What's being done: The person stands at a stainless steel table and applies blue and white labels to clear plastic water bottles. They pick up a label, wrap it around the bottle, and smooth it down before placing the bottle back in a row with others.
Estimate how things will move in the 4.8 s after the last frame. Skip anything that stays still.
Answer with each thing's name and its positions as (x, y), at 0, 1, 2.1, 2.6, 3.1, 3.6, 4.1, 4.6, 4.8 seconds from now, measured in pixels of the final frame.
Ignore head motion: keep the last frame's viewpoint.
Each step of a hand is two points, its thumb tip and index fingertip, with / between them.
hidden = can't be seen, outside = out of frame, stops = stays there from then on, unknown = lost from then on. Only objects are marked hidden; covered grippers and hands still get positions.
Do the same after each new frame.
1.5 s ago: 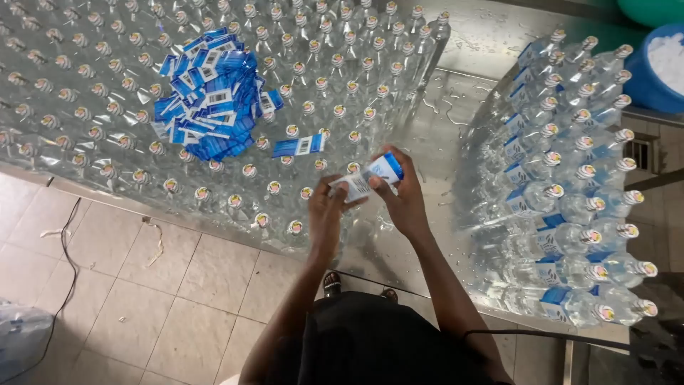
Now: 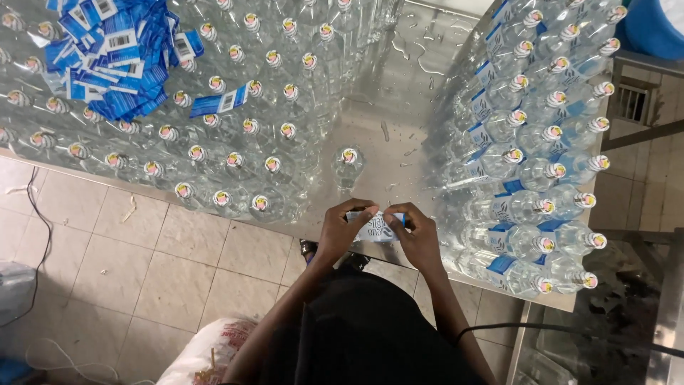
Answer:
blue and white label sleeve: (376, 226) (358, 186) (350, 167) (353, 171) (352, 171) (349, 175) (348, 177) stops
left hand: (376, 209)/(376, 203) (328, 168)/(341, 172) (335, 137)/(350, 134) (331, 147)/(342, 137) (331, 156)/(341, 140) (325, 156)/(339, 145) stops
right hand: (386, 214)/(385, 208) (381, 167)/(378, 174) (349, 174)/(373, 150) (342, 181)/(377, 151) (340, 184)/(373, 153) (340, 185)/(371, 154) (339, 186)/(371, 156) (339, 185)/(371, 157) (333, 188)/(374, 154)

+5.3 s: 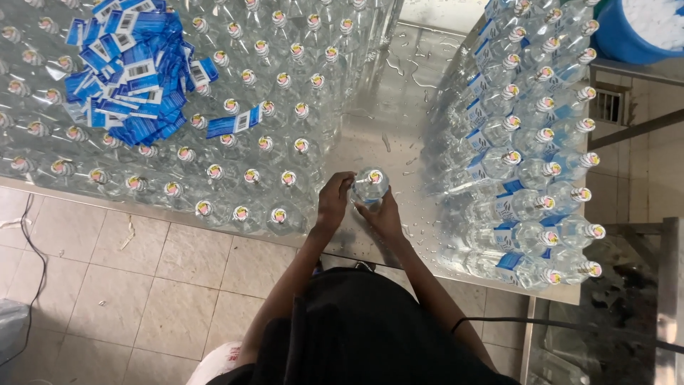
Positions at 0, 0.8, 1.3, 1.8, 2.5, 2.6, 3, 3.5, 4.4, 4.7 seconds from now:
clear plastic water bottle: (370, 187) (478, 194) stops
blue and white label sleeve: (368, 199) (471, 195) stops
clear plastic water bottle: (283, 220) (283, 220) (283, 220) (292, 223) (363, 195) stops
blue and white label sleeve: hidden hidden hidden hidden (173, 104) (240, 135) (341, 199) (361, 205) (356, 213) (345, 222)
left hand: (349, 179)/(354, 172) (390, 216)/(392, 209) (313, 263)/(324, 265) (110, 126)/(107, 95) (160, 107)/(153, 99) (211, 140)/(206, 127) (320, 175)/(338, 190) (340, 170)/(354, 197) (355, 204)/(352, 195) (350, 218)/(349, 207)
right hand: (354, 204)/(377, 182) (442, 226)/(479, 222) (345, 228)/(344, 212) (274, 236)/(300, 208) (348, 214)/(391, 197) (337, 214)/(366, 186) (350, 183)/(361, 182) (363, 191)/(373, 196) (356, 210)/(362, 199) (351, 223)/(359, 222)

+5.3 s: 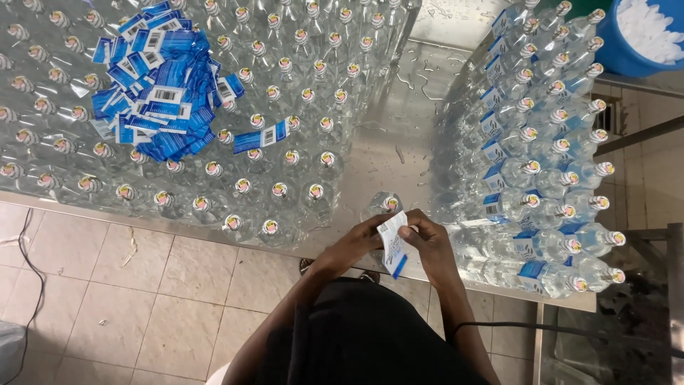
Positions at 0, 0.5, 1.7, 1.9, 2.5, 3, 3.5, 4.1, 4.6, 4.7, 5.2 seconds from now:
blue and white label sleeve: (393, 244) (391, 241) (391, 205) (394, 205) (392, 207) (389, 206) (391, 212) (392, 219) (390, 221) stops
left hand: (389, 237)/(399, 218) (379, 218)/(377, 227) (385, 182)/(384, 184) (392, 185)/(397, 180) (386, 190)/(396, 184) (381, 208)/(379, 188) (383, 215)/(378, 191) (377, 214)/(376, 193) (386, 225)/(373, 193) stops
right hand: (398, 227)/(401, 235) (415, 230)/(410, 236) (415, 192)/(409, 191) (398, 205)/(402, 191) (396, 225)/(403, 210) (398, 218)/(406, 189) (385, 227)/(404, 196) (381, 227)/(402, 197) (378, 229)/(402, 199) stops

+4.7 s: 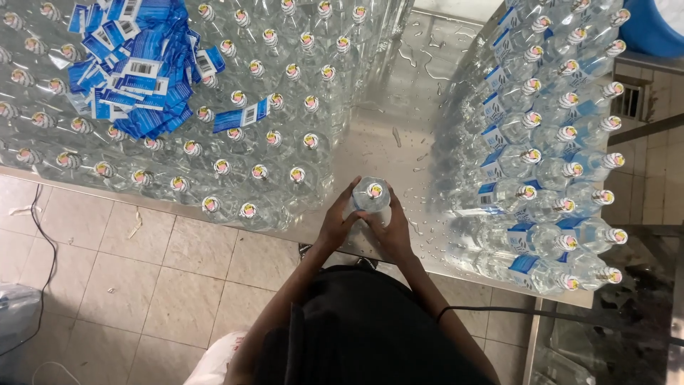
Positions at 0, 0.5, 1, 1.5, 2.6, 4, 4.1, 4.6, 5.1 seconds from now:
clear plastic water bottle: (371, 197) (370, 198) (371, 201) (367, 203) (489, 230) stops
blue and white label sleeve: (371, 205) (369, 206) (370, 210) (366, 212) (480, 227) stops
clear plastic water bottle: (301, 183) (301, 183) (301, 183) (301, 183) (301, 183) (302, 184) (305, 185) (367, 200) (377, 195)
blue and white label sleeve: hidden hidden hidden hidden hidden (128, 70) (135, 84) (144, 105) (336, 179)
left hand: (366, 210)/(356, 178) (363, 209)/(354, 178) (353, 207)/(353, 207) (345, 201)/(342, 199) (432, 263)/(438, 244) (133, 109)/(133, 84) (140, 111)/(133, 86) (140, 121)/(150, 102) (313, 177)/(317, 166)
right hand: (358, 214)/(388, 184) (358, 213)/(389, 186) (371, 220)/(399, 186) (354, 226)/(376, 184) (468, 253)/(491, 258) (275, 207)/(305, 179) (279, 200)/(312, 179) (344, 214)/(367, 200) (363, 193)/(376, 162)

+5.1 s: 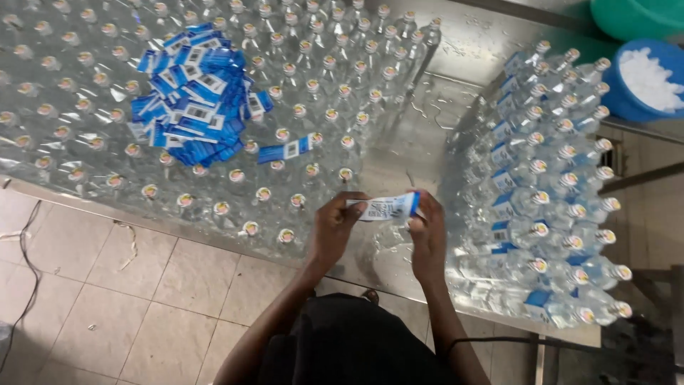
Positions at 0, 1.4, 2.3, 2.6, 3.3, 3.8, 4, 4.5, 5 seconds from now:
clear plastic water bottle: (393, 233) (393, 233) (393, 233) (393, 233) (393, 233) (409, 228) stops
blue and white label sleeve: (385, 207) (400, 247) (402, 260) (412, 257) (412, 228) (414, 225) (410, 227) (409, 232) (409, 237)
left hand: (363, 205)/(367, 195) (399, 245)/(395, 236) (397, 261)/(393, 244) (394, 243)/(397, 232) (408, 215)/(410, 208) (416, 213)/(419, 199) (407, 211)/(414, 201) (407, 210)/(419, 205) (398, 212)/(414, 209)
right hand: (413, 219)/(420, 194) (401, 243)/(415, 225) (411, 244)/(402, 258) (431, 243)/(420, 259) (427, 218)/(423, 215) (418, 229)/(426, 217) (419, 237)/(426, 222) (406, 249)/(426, 233) (398, 247)/(426, 224)

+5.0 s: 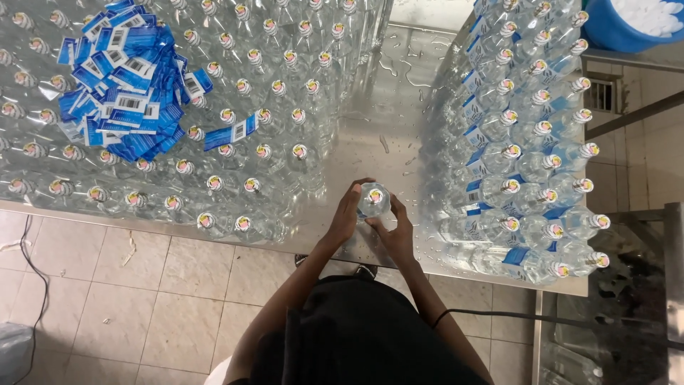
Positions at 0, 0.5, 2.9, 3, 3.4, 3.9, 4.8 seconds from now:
clear plastic water bottle: (373, 201) (372, 201) (465, 256) stops
blue and white label sleeve: (376, 210) (376, 213) (460, 256) stops
clear plastic water bottle: hidden hidden hidden hidden outside (380, 64) (350, 185)
blue and white label sleeve: (232, 132) (232, 132) (232, 132) (232, 132) (232, 132) (233, 127) (275, 192)
right hand: (365, 221)/(393, 194) (363, 221)/(392, 194) (375, 119)/(395, 103) (393, 83)/(408, 50) (379, 14)/outside (377, 62)/(410, 39) (352, 201)/(371, 174)

